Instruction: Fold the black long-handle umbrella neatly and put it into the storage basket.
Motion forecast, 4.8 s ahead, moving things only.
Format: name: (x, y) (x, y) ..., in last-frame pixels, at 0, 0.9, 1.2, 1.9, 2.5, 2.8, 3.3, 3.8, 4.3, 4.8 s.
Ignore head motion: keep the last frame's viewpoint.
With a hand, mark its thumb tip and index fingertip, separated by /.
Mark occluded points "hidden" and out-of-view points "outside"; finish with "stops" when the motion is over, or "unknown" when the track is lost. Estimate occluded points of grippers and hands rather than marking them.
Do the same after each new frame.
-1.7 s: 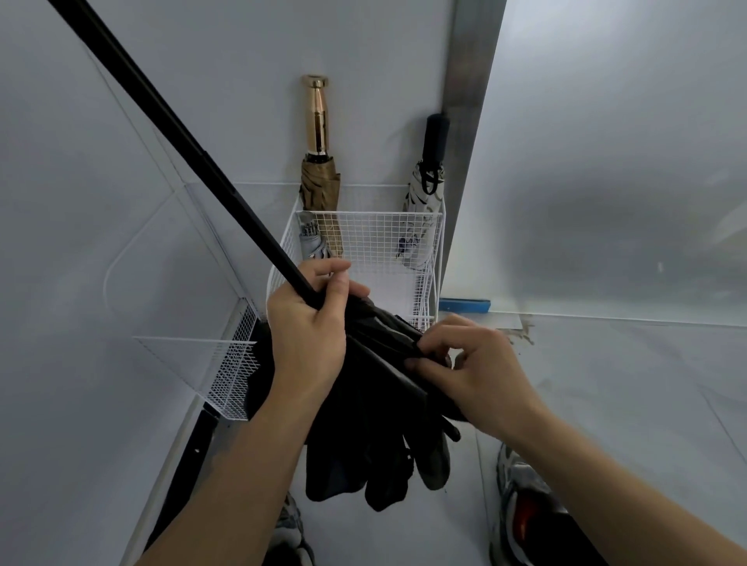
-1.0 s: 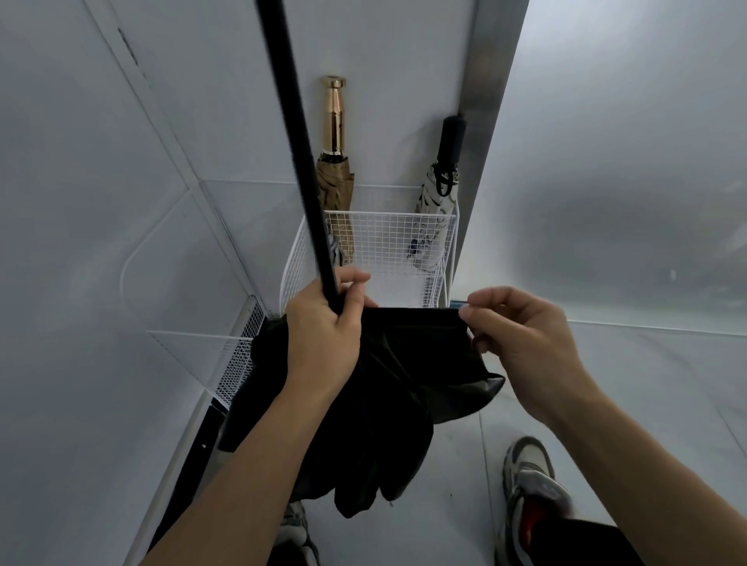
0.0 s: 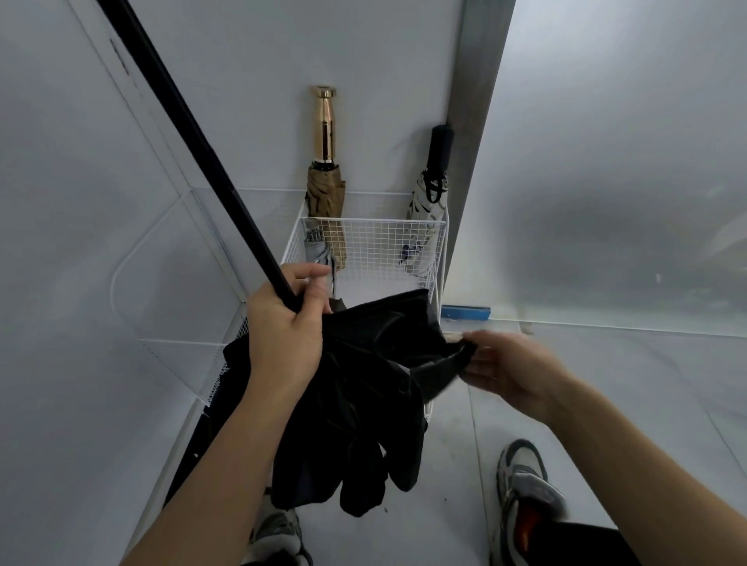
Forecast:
black long-handle umbrella: (341, 359) (372, 373) (366, 374) (352, 377) (349, 379) (361, 385) (352, 382) (350, 360) (334, 354) (368, 360)
left hand: (317, 273)/(330, 271) (365, 295)/(378, 295) (359, 295)/(371, 294) (328, 291)/(339, 288) (330, 292)/(341, 289) (346, 298)/(356, 295) (335, 296)/(347, 294) (302, 280)/(315, 277) (280, 275)/(293, 268) (354, 283)/(366, 277)
right hand: (464, 337)/(456, 346) (440, 318)/(442, 333) (459, 299)/(453, 303) (393, 390)/(395, 382) (417, 386)/(411, 390) (404, 365)/(402, 374) (425, 349)/(427, 348) (375, 387)/(379, 381) (379, 382)/(374, 400) (397, 416)/(395, 366)

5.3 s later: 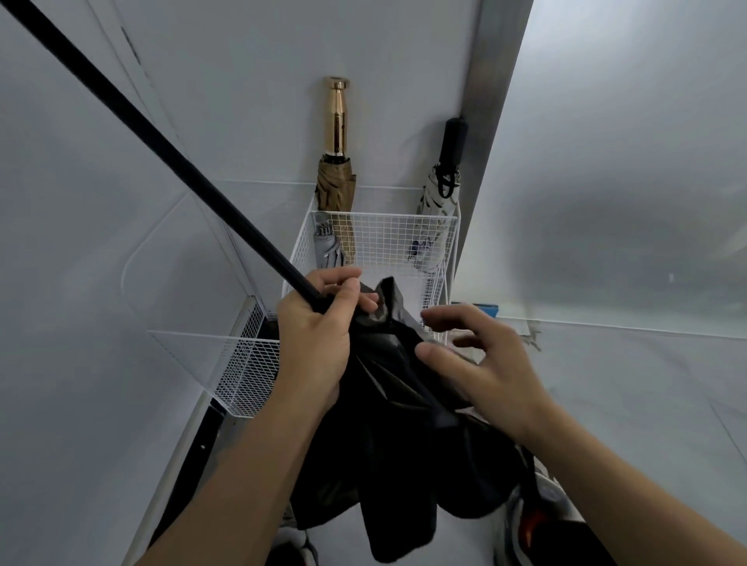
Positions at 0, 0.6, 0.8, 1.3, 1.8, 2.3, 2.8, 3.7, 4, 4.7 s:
black long-handle umbrella: (369, 357) (360, 344) (357, 343) (361, 342) (360, 343) (350, 342) (359, 344) (376, 352) (363, 350) (357, 352)
left hand: (352, 281)/(362, 275) (319, 272)/(328, 263) (313, 271)/(323, 263) (318, 272)/(327, 265) (313, 271)/(320, 264) (300, 267)/(307, 260) (320, 269)/(329, 261) (354, 282)/(363, 281) (326, 279)/(336, 281) (328, 275)/(334, 277)
right hand: (417, 358)/(415, 318) (383, 391)/(383, 355) (376, 419)/(357, 402) (372, 390)/(368, 396) (386, 348)/(395, 379) (377, 406)/(389, 415) (404, 363)/(405, 340) (388, 360)/(386, 350) (377, 393)/(388, 375) (435, 347)/(429, 351)

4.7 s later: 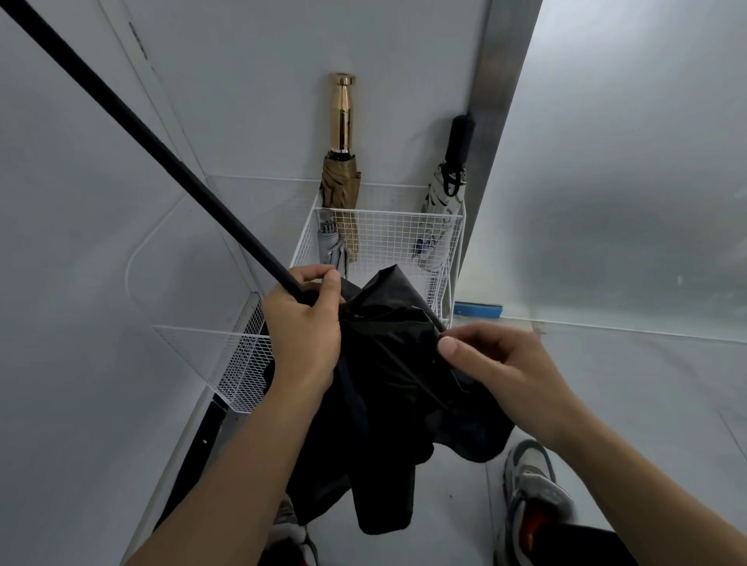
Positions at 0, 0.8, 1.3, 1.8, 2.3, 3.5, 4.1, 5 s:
black long-handle umbrella: (360, 350) (349, 347) (339, 341) (335, 346) (372, 362) (359, 361) (353, 354) (364, 355)
left hand: (331, 272)/(337, 274) (319, 262)/(324, 267) (297, 260)/(296, 265) (295, 258)/(294, 263) (362, 278)/(359, 282) (355, 281)/(352, 281) (331, 276)/(331, 279) (348, 277)/(344, 278)
right hand: (438, 347)/(432, 350) (441, 374)/(423, 366) (408, 349)/(405, 388) (461, 367)/(456, 356) (435, 324)/(437, 327) (444, 348)/(448, 357) (419, 333)/(423, 349) (384, 439)/(391, 379)

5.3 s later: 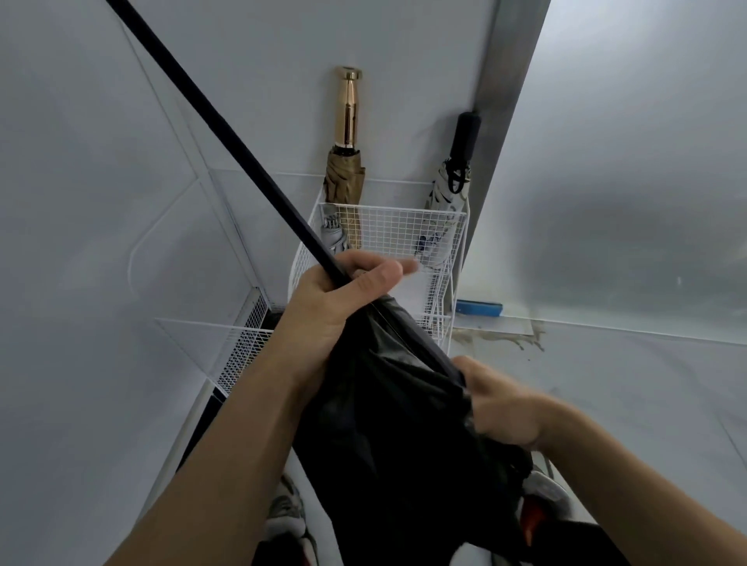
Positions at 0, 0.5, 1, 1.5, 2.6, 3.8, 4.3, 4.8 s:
black long-handle umbrella: (373, 350) (363, 358) (397, 373) (357, 356) (373, 375) (362, 353) (365, 351) (344, 352)
left hand: (398, 269)/(395, 273) (351, 275)/(354, 275) (434, 308)/(427, 306) (339, 278)/(341, 276) (372, 294)/(378, 295) (356, 283)/(355, 277) (382, 285)/(401, 278) (332, 292)/(338, 282)
right hand: (431, 431)/(427, 413) (424, 351)/(412, 356) (448, 311)/(454, 338) (401, 371)/(410, 382) (422, 380)/(432, 388) (377, 404)/(388, 342) (437, 453)/(409, 424) (428, 339)/(393, 349)

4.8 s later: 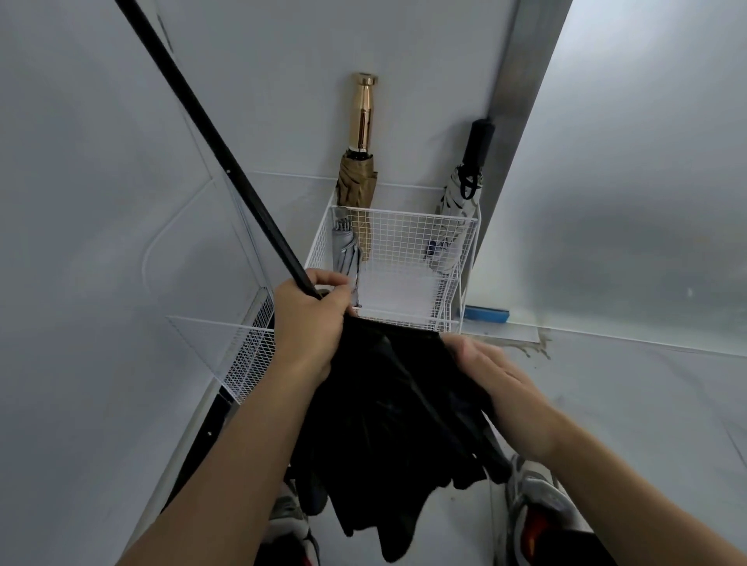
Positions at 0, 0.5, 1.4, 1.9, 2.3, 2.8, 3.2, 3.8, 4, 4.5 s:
black long-handle umbrella: (357, 355) (388, 365) (400, 379) (368, 360) (381, 361) (374, 360) (374, 359) (372, 345) (361, 342) (363, 343)
left hand: (345, 295)/(352, 285) (399, 304)/(405, 299) (441, 323)/(429, 316) (369, 303)/(369, 296) (396, 308)/(391, 300) (378, 303)/(373, 295) (378, 304)/(373, 296) (341, 279)/(343, 283) (323, 275)/(324, 280) (329, 277)/(330, 282)
right hand: (443, 343)/(406, 353) (476, 308)/(454, 338) (449, 317)/(460, 346) (397, 384)/(406, 395) (440, 321)/(436, 338) (417, 358)/(417, 344) (459, 316)/(463, 314) (387, 376)/(384, 378) (379, 398)/(379, 392) (400, 401)/(421, 390)

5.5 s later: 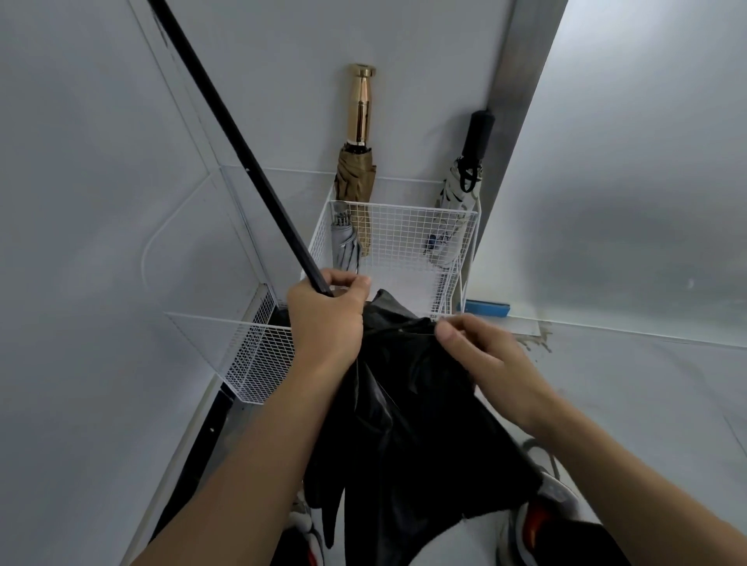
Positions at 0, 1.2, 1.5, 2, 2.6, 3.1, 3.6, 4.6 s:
black long-handle umbrella: (373, 352) (390, 358) (363, 349) (359, 340) (380, 353) (404, 336) (423, 344) (379, 308)
left hand: (365, 274)/(365, 281) (391, 278)/(389, 286) (354, 269)/(354, 277) (327, 267)/(326, 271) (358, 290)/(353, 291) (419, 257)/(408, 269) (447, 309)/(426, 312) (361, 264)/(345, 271)
right hand: (426, 330)/(427, 345) (429, 344)/(431, 357) (434, 370)/(456, 384) (429, 367)/(439, 383) (489, 329)/(486, 330) (445, 402)/(445, 369) (464, 395)/(454, 360) (490, 387)/(481, 401)

